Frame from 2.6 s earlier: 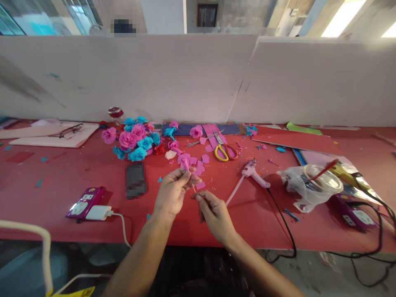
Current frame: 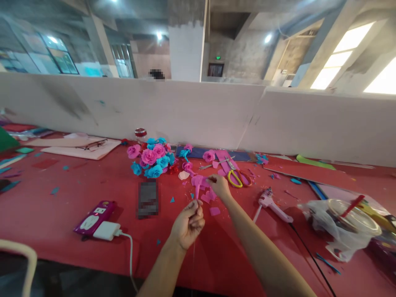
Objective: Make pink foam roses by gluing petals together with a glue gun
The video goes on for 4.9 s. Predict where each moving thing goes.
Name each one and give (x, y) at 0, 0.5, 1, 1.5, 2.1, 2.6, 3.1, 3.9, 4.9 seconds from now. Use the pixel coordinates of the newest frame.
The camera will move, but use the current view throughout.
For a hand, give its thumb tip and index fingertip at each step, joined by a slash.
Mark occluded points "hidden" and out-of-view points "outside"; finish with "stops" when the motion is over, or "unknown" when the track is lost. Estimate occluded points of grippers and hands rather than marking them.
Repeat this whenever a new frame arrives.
pink foam rosebud on a wire stem: (197, 190) (197, 194) (194, 193) (219, 218) (223, 244) (228, 252) (213, 236) (207, 210) (218, 213)
pink foam petal: (198, 181) (212, 203) (220, 192) (235, 236) (242, 259) (250, 282) (242, 266) (231, 229) (225, 224)
pink hot glue gun: (269, 202) (269, 202) (269, 202) (269, 202) (269, 202) (269, 202) (269, 202) (277, 204) (253, 238)
left hand: (199, 204)/(200, 204) (212, 210)/(207, 204) (207, 204)/(199, 208) (216, 231)/(219, 232) (218, 258)/(221, 265) (225, 264)/(225, 270) (237, 262)/(230, 257) (215, 225)/(217, 227) (222, 221)/(216, 221)
right hand: (207, 180)/(207, 181) (215, 206)/(217, 201) (223, 199)/(223, 191) (238, 230)/(236, 227) (246, 261)/(244, 257) (250, 277)/(251, 280) (246, 254)/(245, 255) (282, 217)/(282, 207) (258, 245)/(259, 259)

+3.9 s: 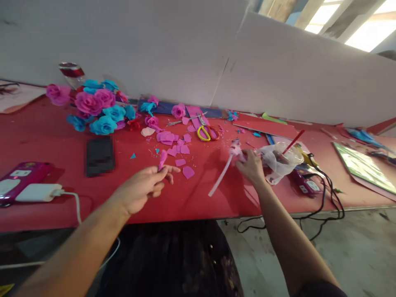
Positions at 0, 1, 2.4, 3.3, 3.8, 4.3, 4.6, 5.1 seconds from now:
pink foam rosebud on a wire stem: (163, 158) (182, 164) (182, 164) (164, 161) (172, 172) (179, 157) (182, 156) (188, 158)
pink foam petal: (188, 172) (189, 172) (188, 173) (183, 155) (201, 165) (202, 157) (203, 161) (201, 161)
pink hot glue gun: (236, 151) (209, 177) (230, 156) (233, 157) stops
left hand: (172, 171)/(174, 172) (185, 170)/(181, 171) (183, 171)/(179, 171) (166, 182)/(164, 180) (180, 180)/(175, 176) (185, 171)/(180, 168) (188, 167)/(185, 165) (187, 168)/(183, 164)
right hand: (238, 161)/(240, 153) (212, 181)/(212, 193) (237, 162)/(234, 156) (188, 152)/(186, 148) (210, 159)/(213, 160) (213, 155)/(208, 154) (208, 156)/(201, 153) (211, 167)/(205, 157)

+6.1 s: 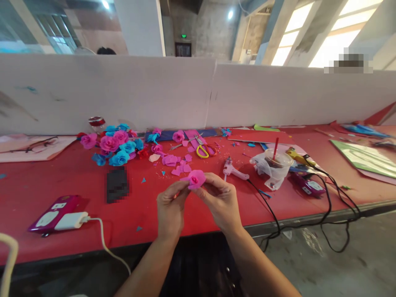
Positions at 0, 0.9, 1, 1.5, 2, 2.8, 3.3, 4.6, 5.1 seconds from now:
pink foam rosebud on a wire stem: (196, 179) (204, 188) (203, 187) (204, 189) (196, 185) (197, 182) (201, 185) stops
left hand: (192, 188)/(188, 182) (197, 191)/(201, 186) (198, 191)/(201, 186) (199, 193)/(201, 189) (193, 190)/(193, 185) (192, 189)/(192, 188) (195, 191)/(196, 186) stops
right hand: (193, 191)/(195, 181) (196, 195)/(196, 188) (196, 195)/(196, 190) (197, 196)/(194, 192) (205, 193)/(198, 181) (209, 182)/(204, 176) (199, 193)/(196, 188) (214, 186)/(212, 177) (203, 193)/(205, 184)

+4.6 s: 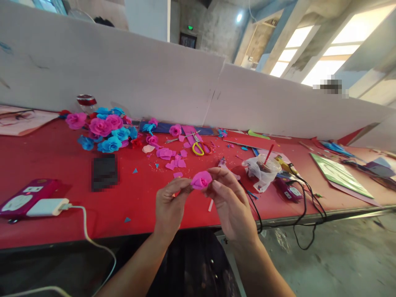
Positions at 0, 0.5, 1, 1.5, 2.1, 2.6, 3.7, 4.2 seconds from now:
pink foam rosebud on a wire stem: (202, 180) (202, 180) (203, 178) (205, 178) (209, 178) (207, 175) (209, 179) (207, 164)
left hand: (193, 186)/(194, 182) (193, 186)/(195, 182) (193, 186)/(195, 182) (193, 187)/(195, 183) (200, 187)/(201, 180) (199, 183)/(200, 175) (204, 189)/(205, 179) (204, 180)/(201, 175)
right hand: (217, 182)/(215, 174) (203, 188)/(206, 180) (199, 185)/(201, 182) (199, 187)/(200, 186) (207, 187)/(204, 185) (205, 186)/(203, 183) (224, 179)/(220, 181) (222, 177)/(225, 178)

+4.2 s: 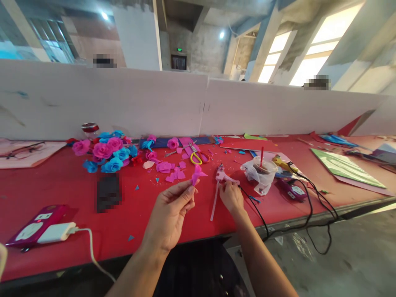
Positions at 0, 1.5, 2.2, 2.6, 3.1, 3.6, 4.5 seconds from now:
pink foam rosebud on a wire stem: (197, 174) (179, 192) (185, 193) stops
pink hot glue gun: (223, 177) (239, 182) (210, 209) (210, 209) (213, 208) (214, 207) (213, 200)
left hand: (195, 190)/(193, 185) (172, 207)/(174, 201) (177, 209)/(180, 203) (178, 210)/(181, 203) (176, 209)/(178, 203) (176, 213)/(178, 204) (176, 215)/(179, 205)
right hand: (222, 184)/(225, 185) (232, 189)/(229, 191) (205, 218)/(209, 227) (204, 218)/(206, 221) (206, 216)/(205, 220) (207, 216)/(208, 220) (208, 211)/(209, 212)

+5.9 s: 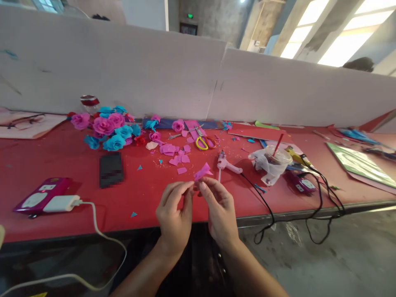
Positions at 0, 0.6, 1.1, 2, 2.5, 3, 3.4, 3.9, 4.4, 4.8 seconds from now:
pink foam rosebud on a wire stem: (203, 172) (202, 179) (198, 179) (196, 180) (195, 183) (191, 191) (188, 202) (187, 206) (187, 211) (188, 197)
left hand: (190, 191)/(193, 185) (193, 184)/(195, 183) (196, 187)/(196, 183) (194, 190)/(194, 189) (194, 197)/(193, 189) (179, 198)/(180, 188) (174, 193)/(177, 183) (177, 198)/(178, 187) (190, 196)/(193, 190) (178, 176)/(181, 168)
right hand: (201, 188)/(199, 183) (202, 188)/(200, 186) (199, 189)/(197, 183) (194, 195)/(191, 185) (195, 197)/(191, 184) (189, 204)/(190, 190) (189, 217)/(189, 199) (191, 222)/(192, 202) (190, 226)/(192, 197) (193, 210)/(198, 186)

